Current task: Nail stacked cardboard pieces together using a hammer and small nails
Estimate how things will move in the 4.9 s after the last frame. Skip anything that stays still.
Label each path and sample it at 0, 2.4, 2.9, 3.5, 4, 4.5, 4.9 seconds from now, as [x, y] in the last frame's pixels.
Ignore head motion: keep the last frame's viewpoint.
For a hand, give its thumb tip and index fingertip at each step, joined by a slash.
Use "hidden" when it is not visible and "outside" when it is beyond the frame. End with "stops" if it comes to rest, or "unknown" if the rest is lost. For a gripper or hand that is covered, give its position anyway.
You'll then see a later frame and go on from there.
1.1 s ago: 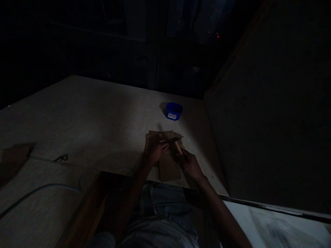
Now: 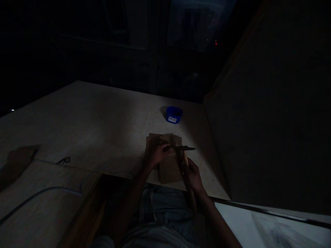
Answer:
wooden-handled hammer: [186, 161] [193, 163] [192, 163] [192, 165] [192, 168] stops
small nail: hidden hidden hidden [77, 162] [148, 147] [165, 147] [167, 147]
left hand: [170, 149]/[172, 145] [61, 168]/[61, 164] [57, 165]/[59, 165] [74, 163]/[73, 163] [150, 148]/[150, 147] [165, 148]/[167, 147] [167, 149]/[169, 147]
right hand: [183, 161]/[180, 163] [188, 169]/[187, 165] [189, 170]/[188, 168] [188, 169]/[188, 167] [187, 168]/[187, 168] stops

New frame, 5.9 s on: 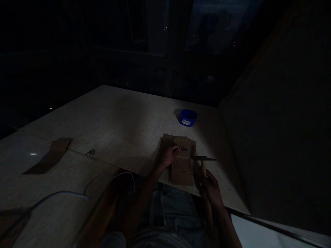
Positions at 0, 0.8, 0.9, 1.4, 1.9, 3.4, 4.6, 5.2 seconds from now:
wooden-handled hammer: [204, 174] [200, 171] [200, 171] [200, 171] [200, 170] [189, 153] [193, 157] [195, 159]
right hand: [199, 172]/[198, 173] [197, 174]/[194, 173] [197, 174]/[194, 172] [197, 174]/[194, 172] [196, 174]/[194, 171] [188, 157]/[184, 154] [190, 159]/[187, 156] [191, 160]/[189, 160]

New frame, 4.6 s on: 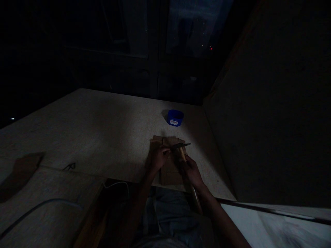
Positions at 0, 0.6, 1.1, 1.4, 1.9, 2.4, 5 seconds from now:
wooden-handled hammer: [183, 156] [185, 158] [184, 157] [178, 154] [180, 153] [187, 161] [202, 173]
left hand: [169, 151]/[171, 150] [172, 150]/[173, 149] [171, 150]/[172, 149] [169, 151]/[171, 150] [169, 151]/[171, 150] [171, 151]/[171, 148] [164, 147]/[162, 146]
right hand: [180, 158]/[177, 156] [181, 159]/[180, 160] [181, 159]/[178, 156] [176, 158]/[173, 154] [178, 157]/[174, 153] [183, 163]/[181, 162] [199, 172]/[196, 169]

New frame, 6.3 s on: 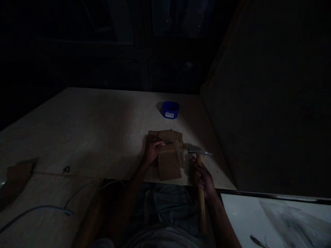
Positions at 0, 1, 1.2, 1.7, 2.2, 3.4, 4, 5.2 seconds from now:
wooden-handled hammer: [199, 165] [197, 162] [190, 154] [178, 146] [177, 142] [173, 147] [177, 146] [181, 148]
right hand: [195, 164]/[193, 161] [193, 161]/[191, 160] [187, 157]/[183, 155] [175, 151]/[173, 148] [177, 148]/[177, 151] [176, 154]/[175, 156] [177, 152]/[176, 156] [180, 153]/[178, 157]

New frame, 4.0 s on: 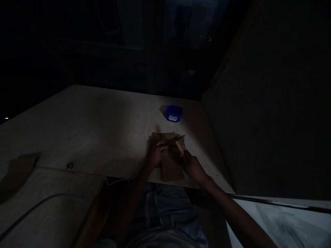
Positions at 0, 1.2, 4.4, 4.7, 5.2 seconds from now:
wooden-handled hammer: [180, 148] [184, 150] hidden hidden [198, 158]
small nail: hidden hidden hidden [70, 172] [84, 171]
left hand: [167, 148]/[169, 148] [170, 147]/[171, 146] [66, 172]/[69, 171] [65, 176]/[67, 171] [79, 173]/[80, 176]

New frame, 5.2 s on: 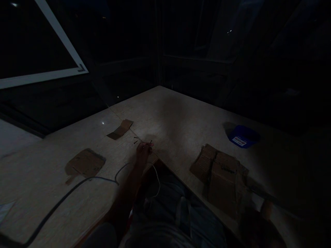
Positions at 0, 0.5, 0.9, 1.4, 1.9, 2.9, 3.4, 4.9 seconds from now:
wooden-handled hammer: [267, 209] [264, 211] [264, 213] [263, 212] [250, 202] [248, 201] [252, 200] [238, 176]
small nail: [151, 144] [183, 148] [219, 162] [220, 164] [220, 163] [221, 165] stops
left hand: [149, 143]/[148, 146] [183, 150]/[179, 145] [217, 160]/[214, 159] [219, 162]/[220, 164] [219, 163]/[219, 163] [220, 163]/[220, 164] [216, 164]/[219, 166] [217, 167]/[218, 168]
right hand: [253, 215]/[256, 223] [255, 210]/[252, 216] [257, 208]/[255, 217] [256, 207]/[252, 214] [235, 201]/[239, 205] [234, 200]/[237, 205] [247, 202]/[240, 206] [239, 184]/[233, 185]

